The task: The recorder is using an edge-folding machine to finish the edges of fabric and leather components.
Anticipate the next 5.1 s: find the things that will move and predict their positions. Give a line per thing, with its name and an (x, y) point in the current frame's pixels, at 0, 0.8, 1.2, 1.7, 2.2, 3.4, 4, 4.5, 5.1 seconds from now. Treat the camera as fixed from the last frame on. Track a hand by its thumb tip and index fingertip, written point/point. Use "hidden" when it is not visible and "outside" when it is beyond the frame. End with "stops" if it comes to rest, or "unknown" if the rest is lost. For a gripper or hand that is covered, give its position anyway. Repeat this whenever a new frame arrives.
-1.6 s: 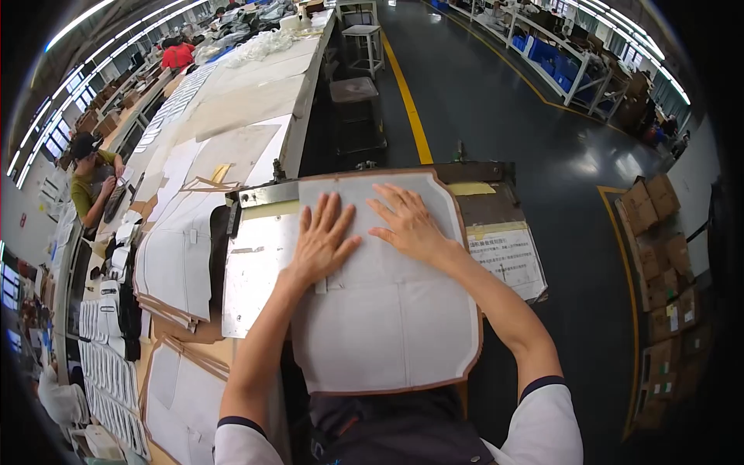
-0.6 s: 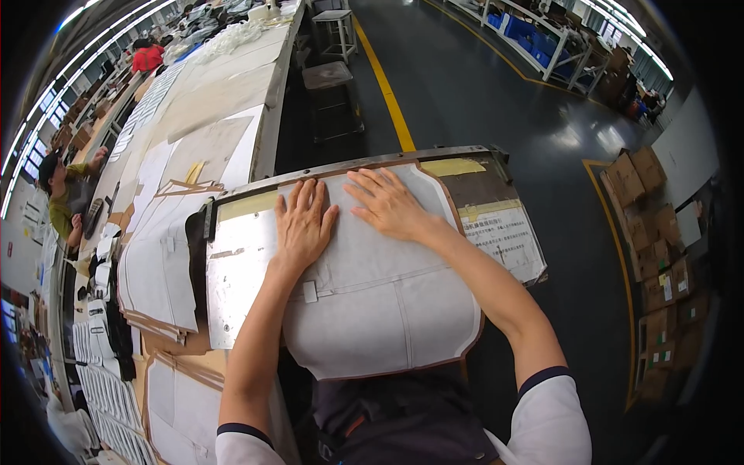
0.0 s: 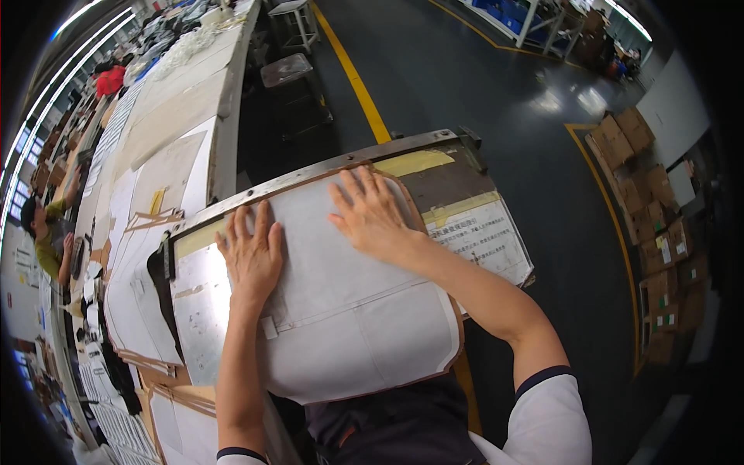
white fabric panel with brown leather edging: (349, 296) (344, 295) (344, 294) (342, 294) (342, 294) (335, 296) (335, 296) (342, 334) (323, 361)
left hand: (275, 228)/(261, 204) (284, 232)/(266, 206) (288, 230)/(268, 206) (291, 230)/(266, 206) (285, 218)/(268, 202) (278, 245)/(262, 221) (276, 243)/(260, 220) (276, 274)/(262, 256) (275, 329)/(255, 311)
right hand: (332, 217)/(334, 187) (339, 219)/(341, 184) (343, 220)/(344, 182) (337, 224)/(339, 184) (331, 214)/(335, 177) (346, 230)/(354, 198) (348, 226)/(355, 193) (358, 258)/(361, 227) (275, 307)/(263, 290)

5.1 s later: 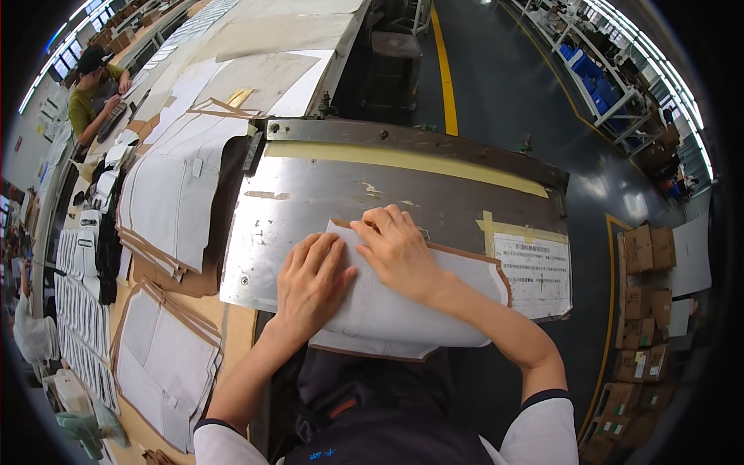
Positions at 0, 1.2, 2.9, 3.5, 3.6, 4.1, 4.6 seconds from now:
white fabric panel with brown leather edging: (389, 320) (400, 313) (398, 321) (395, 323) (396, 322) (398, 321) (407, 321)
left hand: (349, 271)/(341, 245) (337, 267)/(338, 229) (330, 254)/(334, 229) (327, 253)/(336, 224) (326, 253)/(337, 224) (315, 258)/(334, 218) (315, 258)/(345, 225)
right hand: (360, 249)/(357, 228) (405, 240)/(390, 222) (374, 254)/(361, 232) (373, 252)/(353, 228) (370, 254)/(354, 231) (362, 254)/(347, 230) (480, 280)/(475, 256)

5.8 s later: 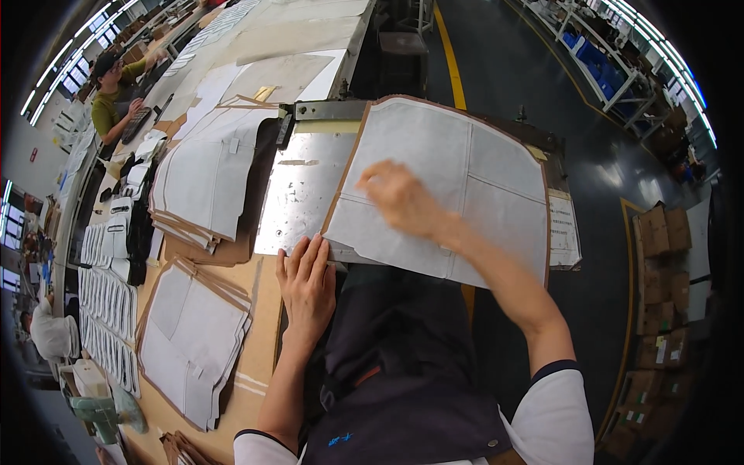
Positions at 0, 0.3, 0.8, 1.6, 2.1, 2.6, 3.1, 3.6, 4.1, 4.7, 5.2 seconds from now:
white fabric panel with brown leather edging: (448, 188) (442, 184) (421, 177) (402, 174) (392, 174) (395, 170) (450, 186) (376, 180) (180, 165) (139, 234) (139, 234)
left hand: (328, 266)/(324, 241) (324, 266)/(325, 243) (341, 265)/(330, 238) (346, 268)/(333, 241) (346, 268)/(334, 243) (330, 264)/(320, 239) (341, 140)/(344, 141) (275, 177)/(277, 191) (165, 212)/(175, 209) (214, 345)/(220, 336) (241, 359)/(241, 347)
right hand: (382, 193)/(366, 183) (354, 229)/(333, 221) (348, 237)/(330, 227) (350, 242)/(329, 233) (355, 243)/(331, 234) (407, 207)/(391, 188) (549, 287)/(548, 286) (530, 235)/(528, 231) (279, 88)/(281, 81) (254, 300)/(251, 293) (254, 324)/(237, 313)

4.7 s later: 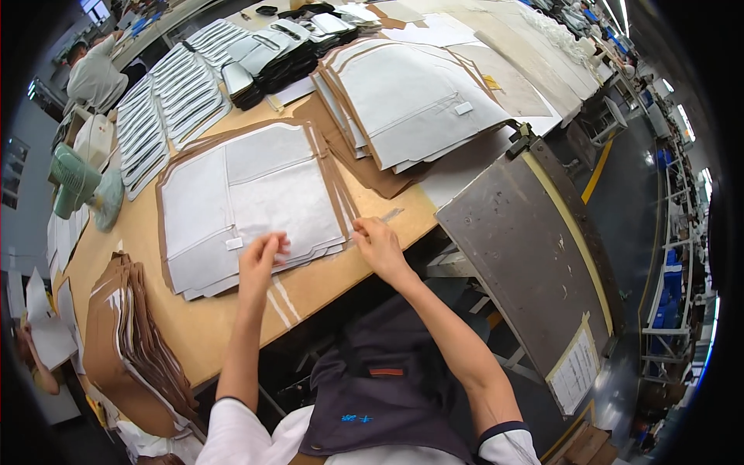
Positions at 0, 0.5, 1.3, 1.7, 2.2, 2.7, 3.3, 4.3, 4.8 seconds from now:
white fabric panel with brown leather edging: (246, 200) (242, 208) (230, 205) (404, 170) (543, 312) (481, 271) (545, 293) (530, 303) (536, 304)
left hand: (275, 238)/(284, 234) (285, 271)/(289, 257) (278, 271)/(291, 257) (245, 210)/(272, 193) (457, 183)/(481, 191) (488, 191)/(489, 186) (574, 223)/(591, 218) (553, 243)/(563, 225) (560, 240)/(565, 226)
right hand: (352, 234)/(353, 225) (326, 251)/(324, 230) (321, 198)/(313, 194) (653, 188)/(654, 171) (545, 446)/(550, 445) (531, 333)/(545, 319) (591, 292)/(593, 289) (562, 266)/(572, 249) (571, 272)/(581, 257)

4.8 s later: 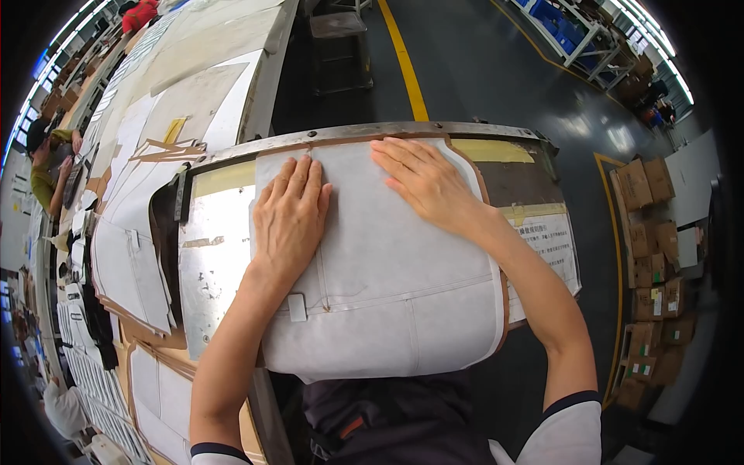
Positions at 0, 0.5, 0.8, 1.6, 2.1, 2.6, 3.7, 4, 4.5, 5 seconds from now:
left hand: (324, 186)/(315, 163) (319, 184)/(309, 156) (318, 186)/(307, 156) (303, 182)/(297, 155) (298, 179)/(291, 153) (317, 187)/(299, 159) (331, 191)/(297, 158) (335, 193)/(307, 156) (346, 192)/(317, 155) (326, 201)/(302, 164)
right hand: (387, 188)/(378, 157) (408, 204)/(409, 165) (407, 202)/(408, 163) (394, 195)/(409, 157) (391, 194)/(407, 156) (407, 192)/(413, 154) (410, 191)/(412, 154) (406, 194)/(407, 154) (404, 194)/(406, 155) (402, 207)/(406, 163)

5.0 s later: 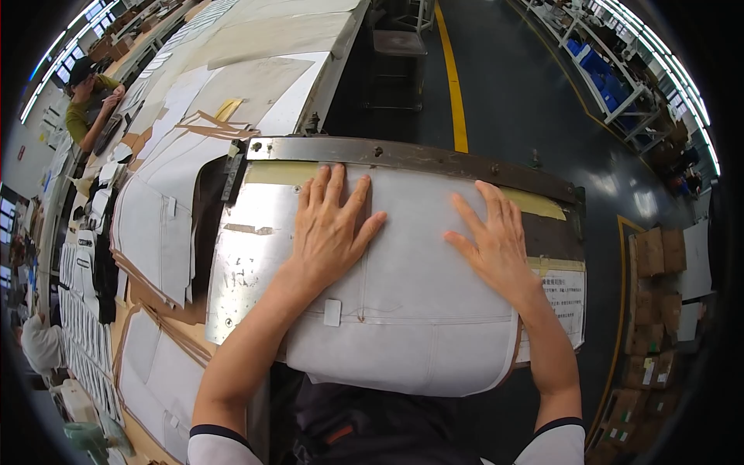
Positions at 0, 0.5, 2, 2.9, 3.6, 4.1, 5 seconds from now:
white fabric panel with brown leather edging: (409, 300) (411, 301) (407, 361) (404, 358) (402, 362) (401, 362) (400, 282)
left hand: (379, 216)/(363, 177) (377, 227)/(362, 187) (354, 303)/(358, 271) (340, 289)/(372, 254) (313, 270)/(342, 244) (319, 246)/(334, 219) (348, 383)/(352, 377)
right hand: (446, 238)/(458, 199) (449, 245)/(466, 211) (466, 331)/(477, 303) (425, 294)/(414, 266) (454, 305)/(449, 280) (481, 403)/(494, 385) (318, 178)/(312, 154)

